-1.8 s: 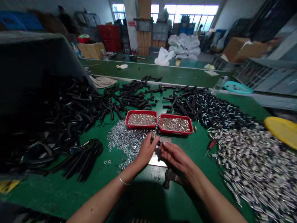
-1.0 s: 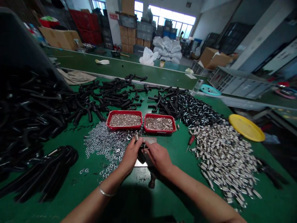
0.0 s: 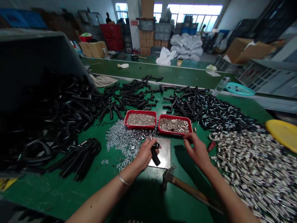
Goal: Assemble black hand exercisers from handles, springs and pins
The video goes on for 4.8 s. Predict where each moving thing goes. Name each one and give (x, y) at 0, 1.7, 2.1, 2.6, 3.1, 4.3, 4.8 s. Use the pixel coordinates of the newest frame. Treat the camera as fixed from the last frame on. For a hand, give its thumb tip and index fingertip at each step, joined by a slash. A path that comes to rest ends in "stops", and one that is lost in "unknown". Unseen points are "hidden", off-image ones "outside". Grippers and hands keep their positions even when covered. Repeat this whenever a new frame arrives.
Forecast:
black curved exerciser handle: (155, 155) (155, 152) (156, 148) (155, 150) (157, 159) (158, 160) (154, 151)
silver coil spring: (150, 138) hidden (153, 135) (152, 139) (156, 144) (154, 143) (167, 149)
black-knobbed adjusting screw: (185, 137) (165, 147) (159, 146) (158, 148) (160, 150) (160, 153) hidden
right hand: (188, 138)/(187, 136) (163, 152)/(163, 147) (161, 148)/(161, 148) (157, 150)/(158, 155) (161, 147)/(157, 158) (162, 155)/(162, 155) (194, 191)/(190, 185)

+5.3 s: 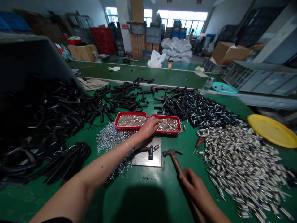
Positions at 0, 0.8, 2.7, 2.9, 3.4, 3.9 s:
wooden-handled claw hammer: (180, 172) (182, 169) (183, 161) stops
black curved exerciser handle: (145, 151) (149, 152) (151, 155) (151, 163) (157, 170) (155, 168)
black hooked exerciser handle: hidden hidden (101, 107) (119, 132) (143, 165) (145, 155)
left hand: (158, 126)/(161, 125) (151, 145)/(151, 146) (102, 108)/(101, 101) (120, 125)/(122, 122) (149, 147)/(153, 151) (148, 146)/(150, 145)
right hand: (181, 175)/(184, 180) (176, 165)/(177, 169) (162, 147)/(159, 147) (156, 148)/(154, 154) (157, 150)/(158, 154) (155, 149)/(156, 153)

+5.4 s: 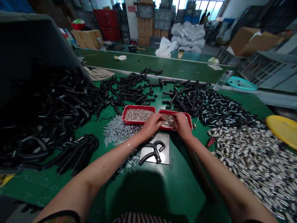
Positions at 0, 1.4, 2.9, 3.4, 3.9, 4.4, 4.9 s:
wooden-handled claw hammer: (199, 167) (198, 161) (193, 165) stops
red-handled screwdriver: (210, 143) (210, 143) hidden (166, 132) (166, 131) (158, 128) (169, 133)
black curved exerciser handle: (149, 156) (157, 155) (149, 148) (148, 151) stops
black hooked exerciser handle: (153, 146) (156, 144) (159, 151) stops
silver coil spring: (161, 149) hidden (154, 138) stops
left hand: (163, 121)/(164, 121) (156, 156)/(159, 147) (154, 149)/(152, 142) stops
right hand: (175, 119)/(172, 118) (191, 156)/(192, 153) unknown

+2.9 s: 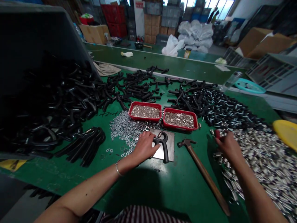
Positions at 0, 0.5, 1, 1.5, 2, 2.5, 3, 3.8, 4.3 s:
red-handled screwdriver: hidden (172, 129) (171, 128) (164, 124) (174, 130) (176, 125) (172, 129) (175, 123) (176, 132)
black curved exerciser handle: (155, 144) (154, 147) (154, 148) (153, 149) (153, 147) (154, 146) (154, 148) stops

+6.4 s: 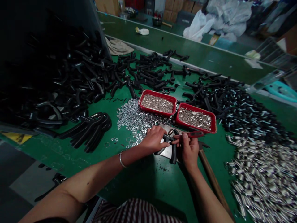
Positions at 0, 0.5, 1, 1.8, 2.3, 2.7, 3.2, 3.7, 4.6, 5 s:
red-handled screwdriver: (192, 135) (181, 131) (191, 144) (186, 143) (184, 143) (184, 139) (185, 135) (187, 145) (199, 126) (202, 153)
left hand: (169, 145)/(167, 135) (169, 144)/(166, 135) (168, 144)/(166, 135) (169, 144)/(166, 136) (169, 144)/(166, 135) (168, 144)/(166, 135) (168, 144)/(166, 135) (169, 145)/(168, 136) (169, 145)/(167, 136) (169, 133)/(166, 135)
right hand: (185, 135)/(183, 135) (173, 134)/(174, 133) (190, 143)/(186, 135) (183, 145)/(176, 139) (182, 144)/(175, 138) (176, 138)/(176, 140) (185, 133)/(179, 129) (185, 144)/(177, 139) (190, 128)/(183, 124) (208, 162)/(197, 135)

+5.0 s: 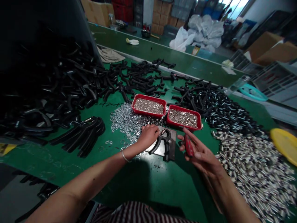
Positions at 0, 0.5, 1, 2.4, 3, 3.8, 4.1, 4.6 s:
red-handled screwdriver: (188, 145) (187, 165) (200, 175) stops
black hooked exerciser handle: (167, 145) (168, 146) (167, 147) (168, 148) (168, 148) (168, 148) (166, 148) (164, 151)
left hand: (161, 132)/(159, 134) (163, 134)/(160, 135) (151, 112)/(151, 112) (167, 139)/(164, 138) (166, 139)/(164, 139) (166, 136)/(164, 136) (163, 137)/(161, 138) (161, 139)/(159, 140)
right hand: (193, 151)/(185, 130) (184, 169)/(181, 155) (189, 158)/(181, 148) (159, 105)/(157, 105) (175, 125)/(175, 128) (167, 131)/(167, 133) (166, 131)/(167, 133) (165, 133)/(165, 133)

